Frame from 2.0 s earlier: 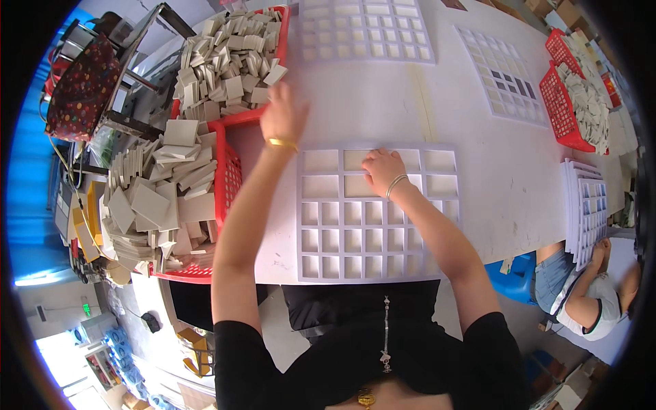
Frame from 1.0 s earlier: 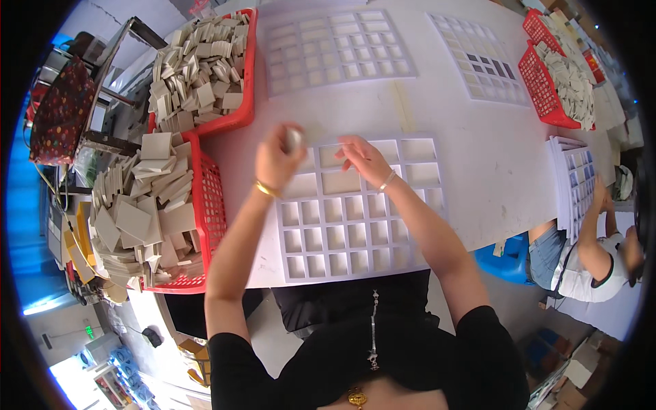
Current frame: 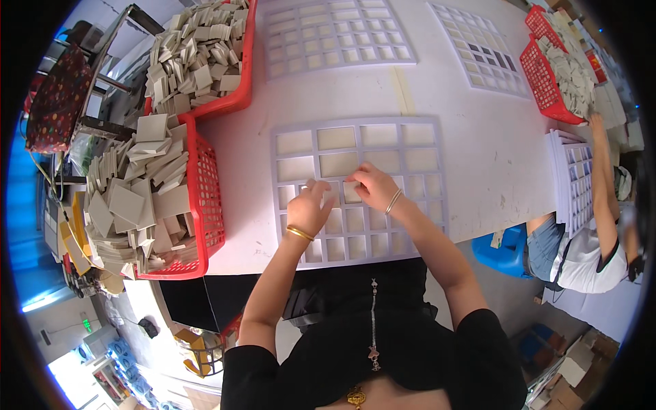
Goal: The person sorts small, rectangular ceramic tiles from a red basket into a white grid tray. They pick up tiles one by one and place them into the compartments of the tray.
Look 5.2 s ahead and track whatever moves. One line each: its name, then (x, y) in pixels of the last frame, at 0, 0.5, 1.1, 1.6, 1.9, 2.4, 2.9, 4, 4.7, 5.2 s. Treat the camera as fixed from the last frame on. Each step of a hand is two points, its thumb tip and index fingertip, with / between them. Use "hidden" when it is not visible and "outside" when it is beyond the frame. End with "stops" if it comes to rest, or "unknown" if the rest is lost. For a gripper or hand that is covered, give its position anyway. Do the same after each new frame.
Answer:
white grid tray: (359, 191) (359, 191) (359, 191) (359, 191) (359, 191) (359, 191) (359, 191) (490, 176) (506, 172) (506, 172)
white grid tray: (337, 34) (337, 34) (337, 34) (337, 34) (337, 34) (337, 34) (337, 34) (337, 34) (337, 34) (355, 72)
small beige tile: hidden hidden (362, 173) (356, 213) (355, 219) (357, 217) (357, 218) hidden hidden hidden
small beige tile: hidden hidden hidden (227, 82) (298, 162) (336, 219) (336, 220) hidden hidden hidden
left hand: (335, 199)/(326, 191) (334, 195)/(327, 191) (242, 85)/(243, 68) (224, 78)/(220, 72) (284, 159)/(284, 147) (329, 217)/(332, 209) (329, 235)/(340, 226) (377, 174)/(370, 150) (284, 102)/(258, 84) (277, 128)/(268, 120)
right hand: (358, 188)/(352, 183) (356, 197)/(354, 189) (367, 178)/(366, 166) (365, 208)/(365, 200) (362, 213)/(358, 209) (360, 220)/(359, 209) (366, 233)/(361, 227) (530, 165)/(548, 160) (409, 85)/(426, 69) (440, 122)/(448, 112)

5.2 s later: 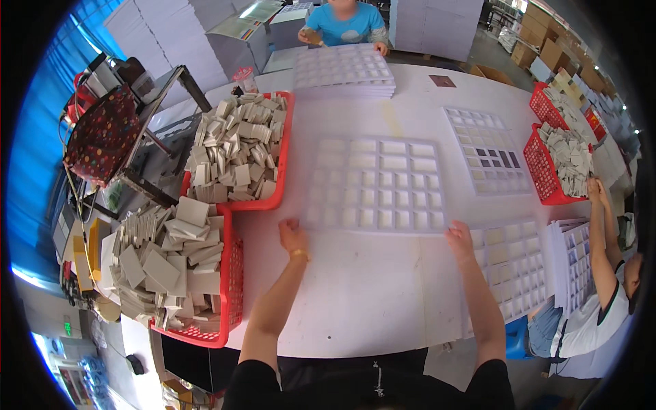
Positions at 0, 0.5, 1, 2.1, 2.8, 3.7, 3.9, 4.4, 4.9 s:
white grid tray: (375, 186) (362, 290) (363, 303) stops
large beige tile: hidden hidden (163, 269) (181, 275) (183, 300) (344, 281) stops
large beige tile: hidden hidden hidden hidden (187, 304) (394, 278) (392, 272) (350, 254) (339, 257)
left hand: (301, 229)/(294, 220) (283, 349)/(281, 339) (215, 323)/(208, 318) (183, 288)/(170, 261) (205, 301)/(176, 278) (338, 288)/(335, 266) (343, 291)/(344, 267) (347, 312)/(349, 290) (345, 310)/(345, 289)
right hand: (446, 232)/(454, 221) (456, 316)/(458, 311) (455, 308)/(458, 299) (422, 316)/(424, 308) (396, 327)/(399, 310) (405, 279)/(410, 264) (404, 272)/(408, 259) (364, 250)/(365, 243) (350, 256)/(347, 253)

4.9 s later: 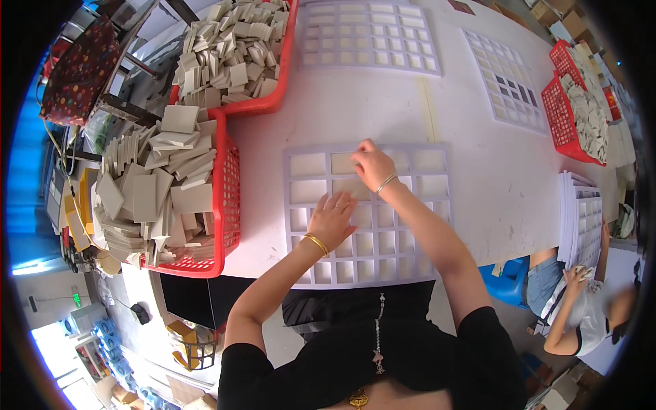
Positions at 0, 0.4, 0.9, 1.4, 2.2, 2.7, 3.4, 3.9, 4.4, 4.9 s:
large beige tile: (348, 163) (364, 165) stops
small beige tile: hidden hidden hidden hidden (358, 182) (358, 216) stops
small beige tile: hidden hidden hidden hidden (354, 196) (317, 227) (332, 218) (378, 219) stops
small beige tile: hidden hidden hidden hidden hidden (321, 231) (329, 236) (335, 239) (357, 236) (377, 249)
small beige tile: hidden hidden hidden hidden hidden (321, 234) (328, 239) (333, 243) (342, 239) (348, 246)
left hand: (353, 226)/(353, 201) (305, 191)/(289, 171) (272, 78)/(270, 64) (261, 61)/(265, 54) (353, 191)/(357, 182) (308, 218)/(320, 214) (324, 222)/(325, 216) (332, 237)/(340, 226) (350, 234)/(347, 224) (347, 247)/(347, 237)
right hand: (358, 164)/(355, 161) (363, 174)/(359, 170) (373, 177)/(371, 168) (372, 182)/(370, 169) (370, 183)/(366, 175) (363, 209)/(358, 209) (350, 214)/(351, 201) (382, 218)/(381, 209) (363, 236)/(367, 223) (381, 247)/(381, 238)

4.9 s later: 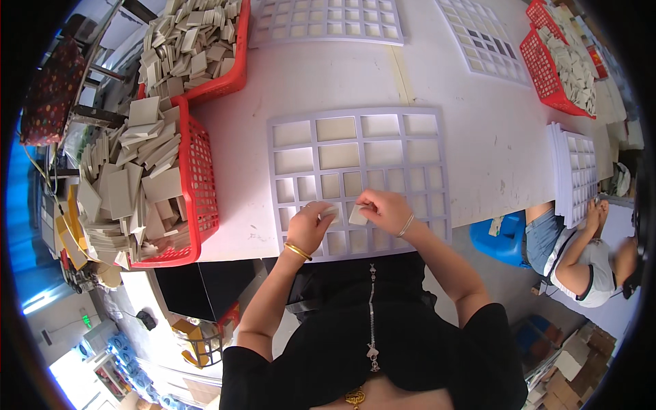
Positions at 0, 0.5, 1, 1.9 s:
white grid tray: (360, 182) (360, 182) (360, 182) (407, 172)
large beige tile: (339, 156) (339, 156) (339, 156) (394, 144)
large beige tile: (336, 128) (336, 128) (336, 128) (390, 118)
small beige tile: (331, 186) (331, 186) (331, 186) (383, 173)
small beige tile: (353, 183) (353, 183) (353, 183) (405, 171)
small beige tile: (359, 214) (354, 213) (355, 214) (406, 199)
small beige tile: (329, 214) (334, 215) (333, 215) (385, 200)
left hand: (328, 216)/(326, 206) (329, 218)/(330, 206) (324, 231)/(332, 221) (337, 209)/(328, 186)
right hand: (362, 211)/(362, 202) (357, 215)/(354, 207) (360, 223)/(358, 218) (480, 178)/(495, 171)

